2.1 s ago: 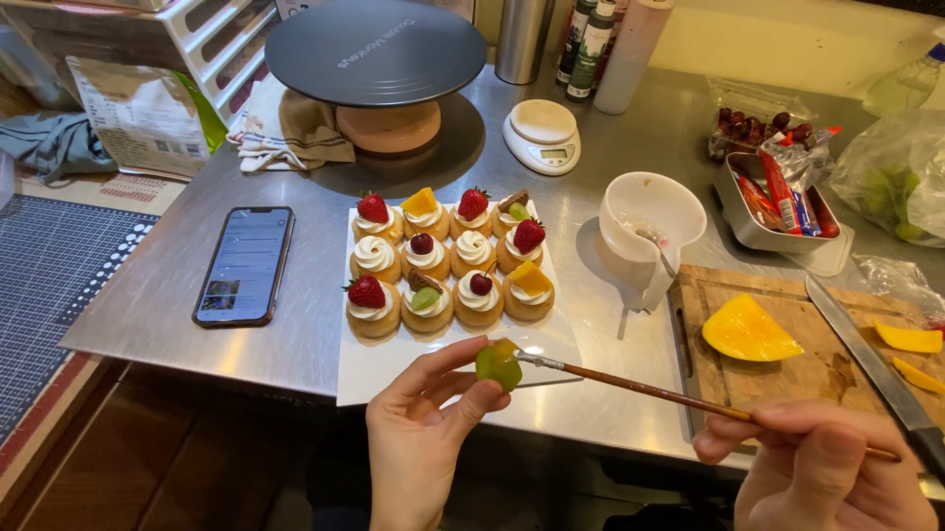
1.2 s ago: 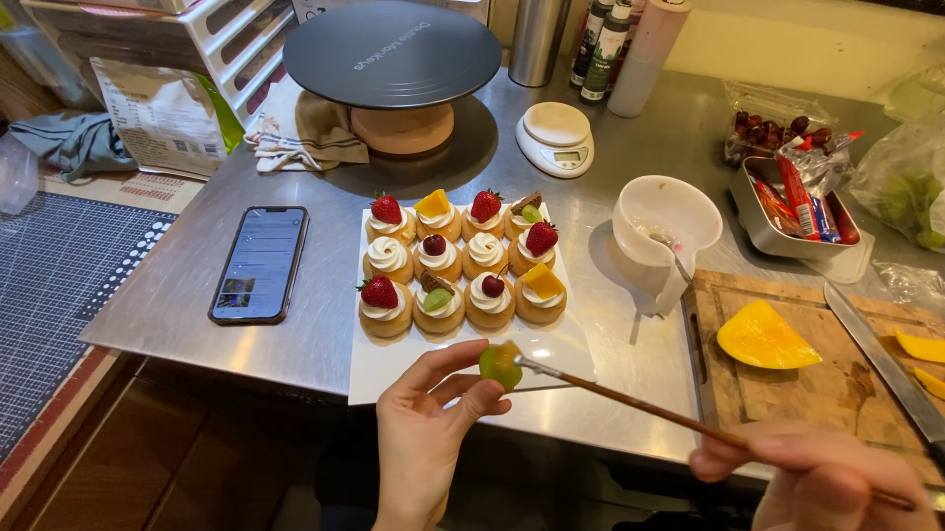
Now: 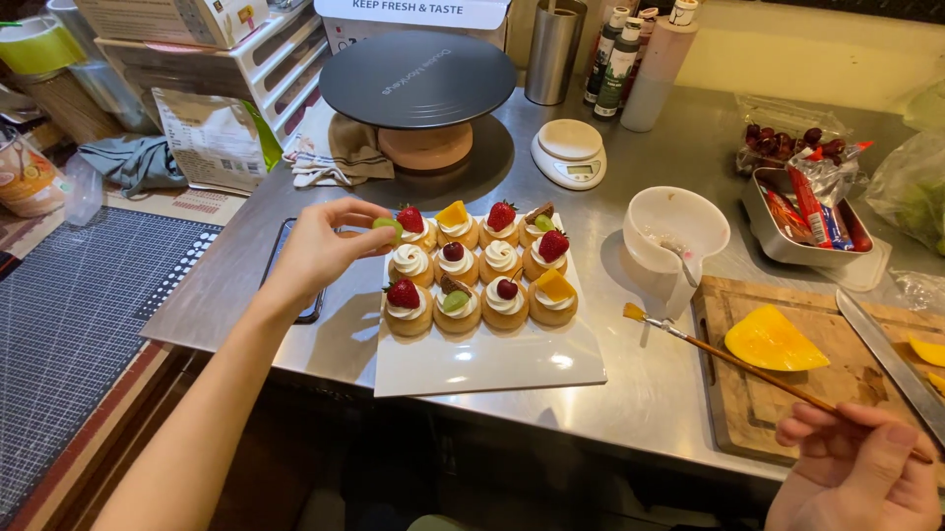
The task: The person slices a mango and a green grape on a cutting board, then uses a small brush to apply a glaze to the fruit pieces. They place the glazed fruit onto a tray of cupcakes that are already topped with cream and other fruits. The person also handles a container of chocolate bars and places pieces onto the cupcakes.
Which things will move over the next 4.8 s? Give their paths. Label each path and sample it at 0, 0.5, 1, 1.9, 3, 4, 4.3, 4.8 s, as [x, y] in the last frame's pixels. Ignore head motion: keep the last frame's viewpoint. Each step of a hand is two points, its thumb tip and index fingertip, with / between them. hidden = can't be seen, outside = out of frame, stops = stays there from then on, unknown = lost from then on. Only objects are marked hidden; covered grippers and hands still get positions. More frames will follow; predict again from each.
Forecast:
green grape half: [387, 230] [412, 244] [514, 234] [506, 248] stops
small wooden-handled brush: [768, 379] [759, 381] [781, 379] [783, 384] [736, 245] [727, 260] stops
large black-handled knife: [893, 364] [893, 364] [893, 364] [893, 364] [893, 364] [893, 364] [914, 414] [926, 457]
large mango chunk: [774, 341] [774, 341] [774, 341] [774, 341] [774, 341] [774, 341] [774, 341] [790, 366]
left hand: [398, 232]/[395, 223] [420, 245]/[411, 239] [514, 237]/[507, 230] [506, 251]/[497, 243] [409, 122]/[411, 95] [455, 377]/[456, 321] [796, 379]/[762, 324] [769, 418]/[800, 322]
right hand: [906, 420]/[851, 410] [886, 422]/[834, 412] [915, 430]/[866, 415] [910, 437]/[860, 422] [785, 230]/[761, 243] [752, 433]/[748, 404] outside outside

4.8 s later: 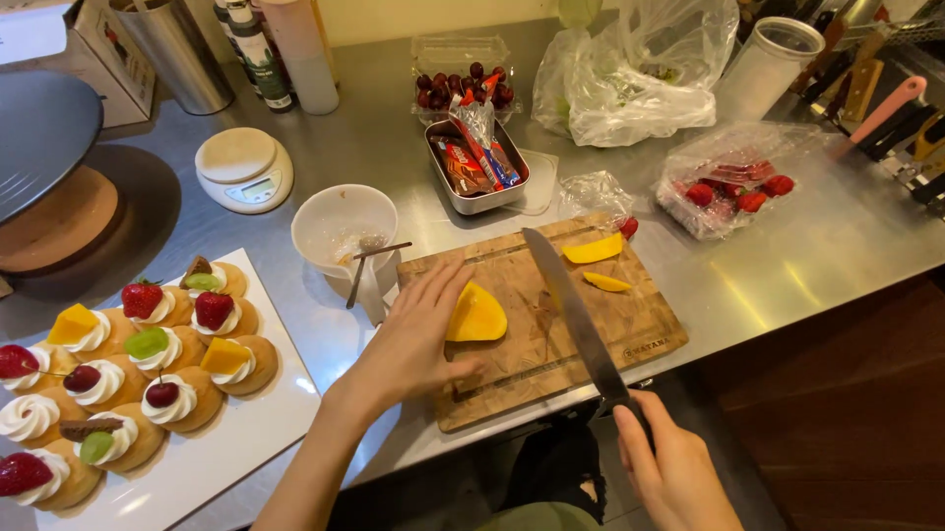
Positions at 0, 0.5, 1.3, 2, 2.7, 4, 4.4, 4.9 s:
large black-handled knife: [588, 339] [521, 359] [502, 358] [520, 368] [531, 376] outside outside [227, 507]
large mango chunk: [477, 314] [476, 312] [451, 305] [439, 307] stops
small mango slice: hidden hidden [509, 334] [509, 334] [404, 408] [299, 490] [291, 493] [310, 477]
left hand: [477, 367]/[471, 273] [483, 354]/[465, 281] [465, 327]/[445, 279] [420, 351]/[445, 326] [354, 407]/[381, 366] outside/[260, 492] outside/[249, 492] outside/[261, 475]
right hand: [622, 415]/[611, 407] [545, 436]/[568, 435] [521, 424]/[551, 434] [560, 453]/[564, 448] [554, 492]/[523, 457] outside outside/[306, 527] outside/[335, 487]

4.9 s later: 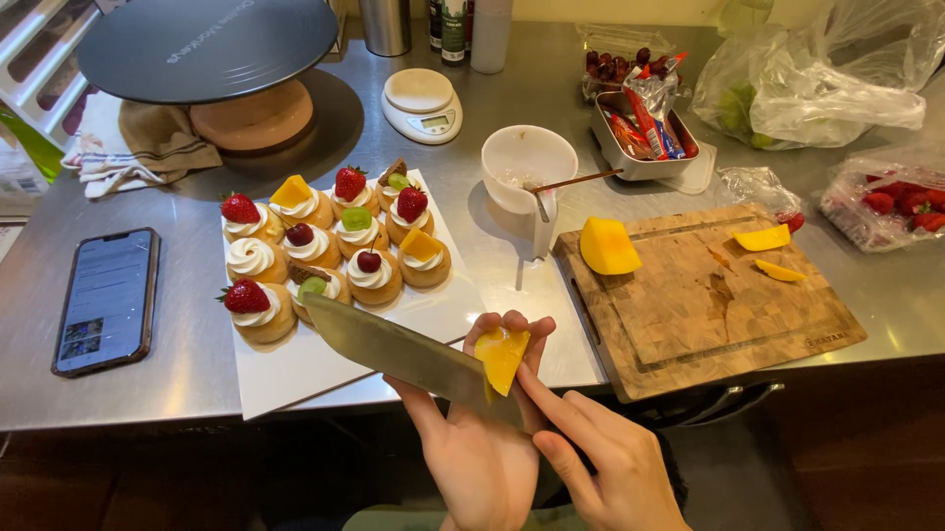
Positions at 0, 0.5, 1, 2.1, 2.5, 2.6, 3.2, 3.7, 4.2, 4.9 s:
small wooden-handled brush: [571, 181] [571, 181] [571, 181] [571, 181] [571, 181] [571, 181] [579, 124] [488, 307] [490, 277] [595, 161]
large black-handled knife: [428, 364] [441, 366] [463, 349] [718, 248] [703, 272] [698, 264] [705, 255] [711, 248] stops
small mango slice: [502, 358] [517, 360] [542, 360] [675, 307] [521, 364] [483, 371] [323, 410] [406, 390] [399, 393] [253, 347]
curved mango peel piece: hidden hidden [526, 411] [712, 332] [677, 299] stops
left hand: [392, 375]/[498, 326] [407, 399]/[508, 333] [430, 412]/[530, 329] [716, 333]/[711, 293] [543, 370]/[549, 336] [493, 381]/[497, 341] [337, 410]/[343, 397] [415, 411]/[424, 365] [402, 412]/[415, 370] [248, 352]/[256, 323]
right hand: [542, 435]/[524, 373] [550, 428]/[538, 367] [563, 411]/[566, 349] [759, 351]/[777, 289] [742, 322]/[754, 296] [728, 296]/[735, 269] [628, 79]/[607, 104] [570, 241]/[546, 272] [542, 190]/[523, 236] [612, 148]/[650, 200]

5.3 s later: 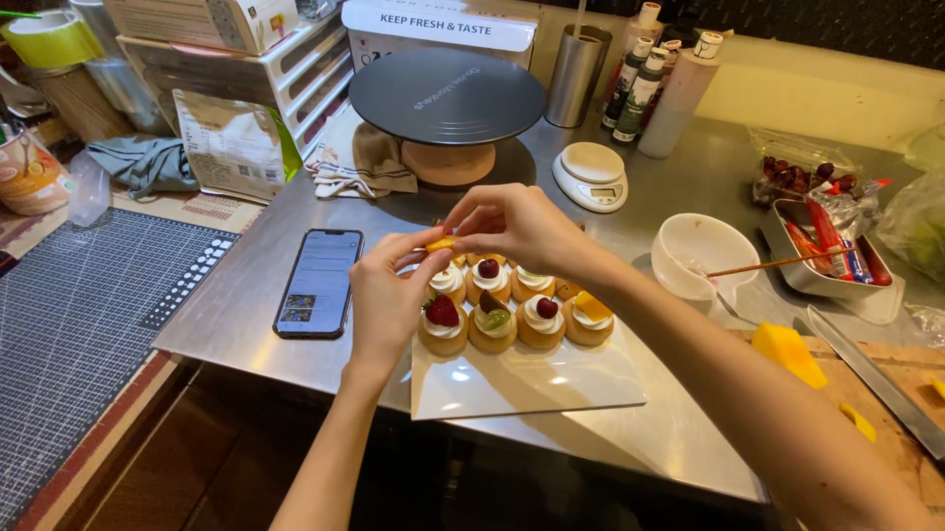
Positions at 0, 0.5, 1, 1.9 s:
small mango slice: [442, 243] [443, 259] [443, 269] [445, 276]
left hand: [448, 250]/[444, 222] [438, 266]/[439, 257] [434, 278]/[434, 275] [378, 374]/[380, 329]
right hand: [456, 253]/[449, 225] [452, 263]/[447, 251] [456, 271]/[454, 263] [668, 384]/[671, 349]

